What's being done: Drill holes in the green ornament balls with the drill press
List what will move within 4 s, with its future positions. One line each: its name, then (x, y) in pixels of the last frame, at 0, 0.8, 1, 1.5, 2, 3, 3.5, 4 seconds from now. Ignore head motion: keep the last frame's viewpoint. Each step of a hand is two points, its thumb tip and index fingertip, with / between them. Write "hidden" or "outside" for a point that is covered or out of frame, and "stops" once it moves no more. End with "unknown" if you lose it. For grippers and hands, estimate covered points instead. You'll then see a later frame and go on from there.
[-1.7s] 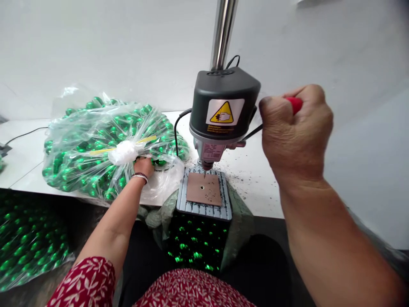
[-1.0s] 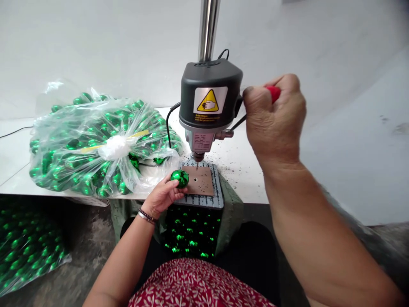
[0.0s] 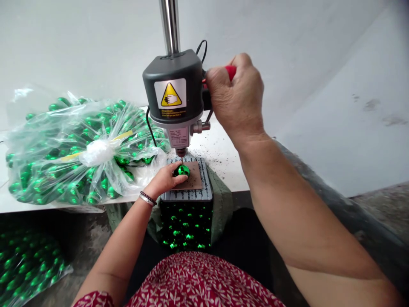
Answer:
drill press lever with red knob: (226, 73) (227, 74) (227, 74) (234, 109) (235, 127) (227, 156) (232, 144) (236, 90)
green ornament ball: (183, 171) (179, 169) (180, 171) (184, 172) (184, 172) (185, 172) (185, 172) (183, 207)
left hand: (186, 177)/(185, 166) (182, 174)/(180, 163) (184, 178)/(183, 164) (189, 180)/(187, 167) (189, 180)/(187, 167) (189, 180)/(187, 168) (189, 180)/(186, 168) (180, 219)/(189, 196)
right hand: (210, 68)/(226, 79) (210, 67)/(226, 78) (211, 66)/(226, 79) (214, 100)/(226, 109) (216, 118)/(221, 125) (214, 147)/(218, 148) (216, 131)/(222, 135) (218, 87)/(228, 95)

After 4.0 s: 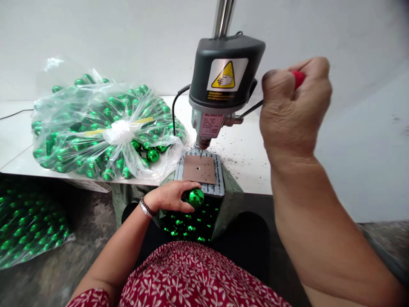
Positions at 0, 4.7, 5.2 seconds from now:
drill press lever with red knob: (293, 80) (276, 67) (276, 67)
green woven sack: (189, 217) (180, 218) (184, 219)
left hand: (192, 208)/(203, 188) (111, 196)/(113, 195) (123, 198)/(123, 194)
right hand: (269, 76)/(283, 84) (216, 227)/(220, 222) (214, 220)/(217, 216)

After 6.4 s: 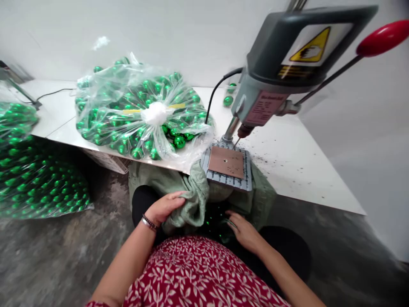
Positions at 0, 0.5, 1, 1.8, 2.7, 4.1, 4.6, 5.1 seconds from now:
green woven sack: (208, 205) (208, 205) (203, 203) (203, 202) (210, 204) (201, 201) (199, 200) (185, 190)
right hand: (227, 221)/(225, 224) (226, 222)/(231, 217) (226, 213)/(230, 210) (227, 213)/(229, 212) (225, 223)/(229, 221) (212, 230)/(215, 225) (218, 222)/(212, 223) unknown

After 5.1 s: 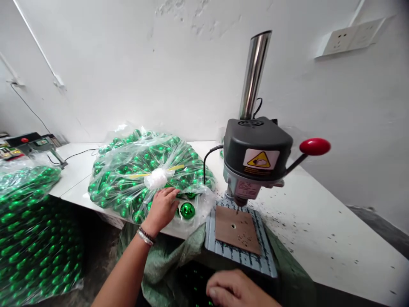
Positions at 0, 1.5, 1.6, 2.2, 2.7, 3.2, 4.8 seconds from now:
clear plastic bag of green balls with yellow tape: (148, 177) (159, 179) (160, 178) (157, 173) (158, 175) (153, 176) (153, 176)
left hand: (177, 201)/(181, 194) (159, 124)/(160, 126) (168, 129)/(169, 132) (143, 159)/(143, 153) (160, 188)/(163, 184) (182, 208)/(180, 198) (232, 222)/(227, 213)

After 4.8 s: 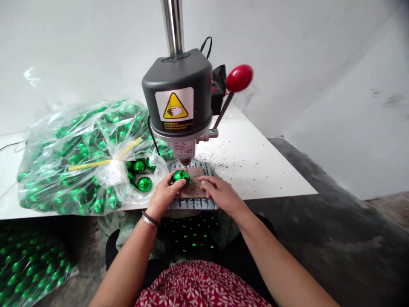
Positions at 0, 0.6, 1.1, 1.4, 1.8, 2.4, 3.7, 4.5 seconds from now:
drill press lever with red knob: (239, 78) (239, 78) (239, 78) (239, 78) (239, 78) (239, 78) (251, 82) (247, 153)
green ornament ball: (181, 178) (185, 177) (187, 178) (187, 177) (184, 173) (186, 178) (189, 178) (189, 179)
left hand: (185, 180)/(183, 173) (188, 185)/(183, 169) (191, 186)/(186, 169) (191, 184)/(187, 170) (189, 176)/(187, 170) (191, 187)/(187, 170) stops
right hand: (202, 181)/(196, 180) (196, 179)/(186, 170) unknown

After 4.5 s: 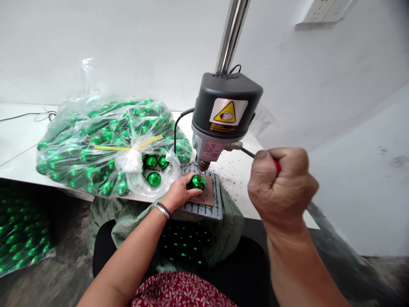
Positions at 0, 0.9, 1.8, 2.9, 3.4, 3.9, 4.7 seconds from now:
drill press lever with red knob: (273, 165) (276, 160) (281, 98) stops
green ornament ball: (198, 183) (197, 184) (192, 200) hidden hidden hidden hidden
green ornament ball: (154, 179) (154, 179) (154, 179) (181, 187) (187, 184) (189, 182) (192, 179)
left hand: (199, 192)/(199, 176) (198, 192)/(198, 178) (188, 213)/(193, 191) (188, 195)/(179, 176) (190, 192)/(187, 177) (190, 190)/(191, 175) (196, 184)/(192, 172)
right hand: (262, 151)/(260, 162) (263, 150)/(262, 157) (269, 92)/(276, 107) (269, 88)/(277, 103) (266, 88)/(278, 101) stops

